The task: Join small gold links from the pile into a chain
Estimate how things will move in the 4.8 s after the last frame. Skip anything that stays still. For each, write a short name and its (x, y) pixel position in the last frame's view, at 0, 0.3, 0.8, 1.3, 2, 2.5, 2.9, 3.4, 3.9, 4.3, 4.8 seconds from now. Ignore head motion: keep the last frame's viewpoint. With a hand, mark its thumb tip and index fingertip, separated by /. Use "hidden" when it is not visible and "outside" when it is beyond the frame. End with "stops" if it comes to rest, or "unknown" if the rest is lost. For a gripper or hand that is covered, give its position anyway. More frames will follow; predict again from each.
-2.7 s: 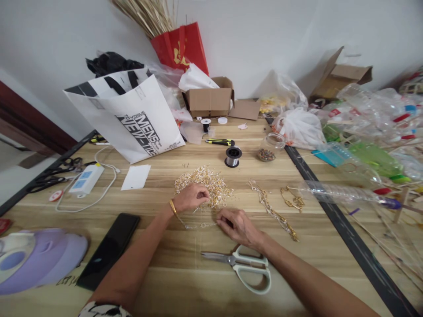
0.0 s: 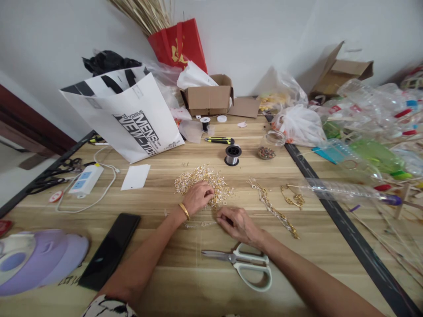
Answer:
small gold link: hidden hidden hidden hidden hidden hidden hidden (208, 189) (209, 190) (211, 196) (202, 225)
left hand: (214, 195)/(213, 198) (213, 194)/(211, 194) (212, 195)/(214, 192) (211, 189)/(214, 189) (209, 190)/(209, 188) (208, 187)/(207, 185) (210, 190)/(210, 190) (209, 189)/(208, 189) (211, 187)/(207, 188) (212, 197)/(210, 198) (202, 226)/(203, 230)

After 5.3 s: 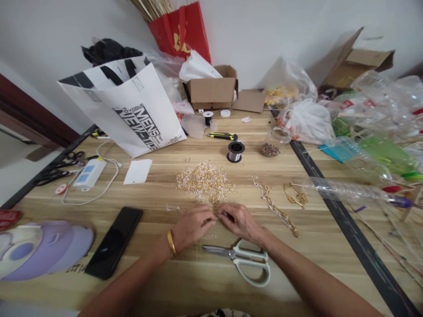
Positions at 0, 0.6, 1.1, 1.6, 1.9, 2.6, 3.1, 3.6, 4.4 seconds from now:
small gold link: (208, 228) (214, 236) stops
small gold link: hidden hidden (205, 204) (205, 223) (204, 235) stops
left hand: (214, 221)/(213, 225) (207, 199)/(207, 204) (205, 205)/(205, 207) (208, 223)/(206, 228) (212, 189)/(212, 193) (213, 189)/(213, 192) (211, 187)/(211, 189) (207, 192)/(208, 194) (213, 186)/(212, 188)

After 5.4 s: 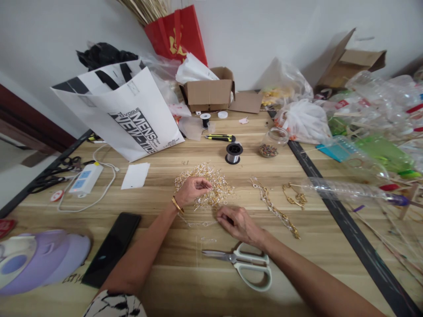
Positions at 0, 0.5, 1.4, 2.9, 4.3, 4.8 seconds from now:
left hand: (212, 192)/(212, 188) (212, 191)/(212, 188) (210, 187)/(209, 187) (213, 190)/(212, 193) (213, 203)/(212, 201) (211, 199)/(210, 199)

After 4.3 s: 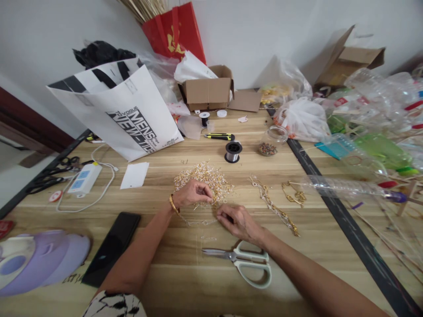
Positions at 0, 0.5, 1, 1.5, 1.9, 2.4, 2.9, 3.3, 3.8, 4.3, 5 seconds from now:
left hand: (212, 202)/(211, 199) (210, 198)/(209, 198) (210, 199)/(209, 198) (211, 200)/(210, 199) (212, 201)/(212, 201) (213, 201)/(210, 201) (215, 194)/(210, 196) (214, 191)/(209, 194) (214, 189)/(209, 193) (211, 190)/(210, 191) (210, 199)/(217, 199)

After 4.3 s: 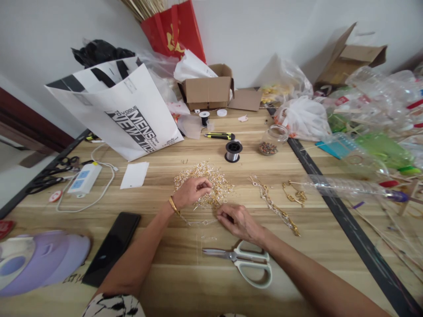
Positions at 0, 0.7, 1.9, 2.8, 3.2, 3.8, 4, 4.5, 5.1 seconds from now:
small gold link: hidden hidden hidden (210, 194) (209, 197) (210, 202) (209, 201) (212, 203) (214, 206)
left hand: (211, 190)/(210, 191) (210, 199)/(217, 199) (207, 192)/(206, 198) (210, 195)/(210, 196) (210, 199)/(210, 199) (214, 204)/(212, 205) (213, 202)/(211, 206) (213, 205)/(212, 208) (216, 209)/(215, 210)

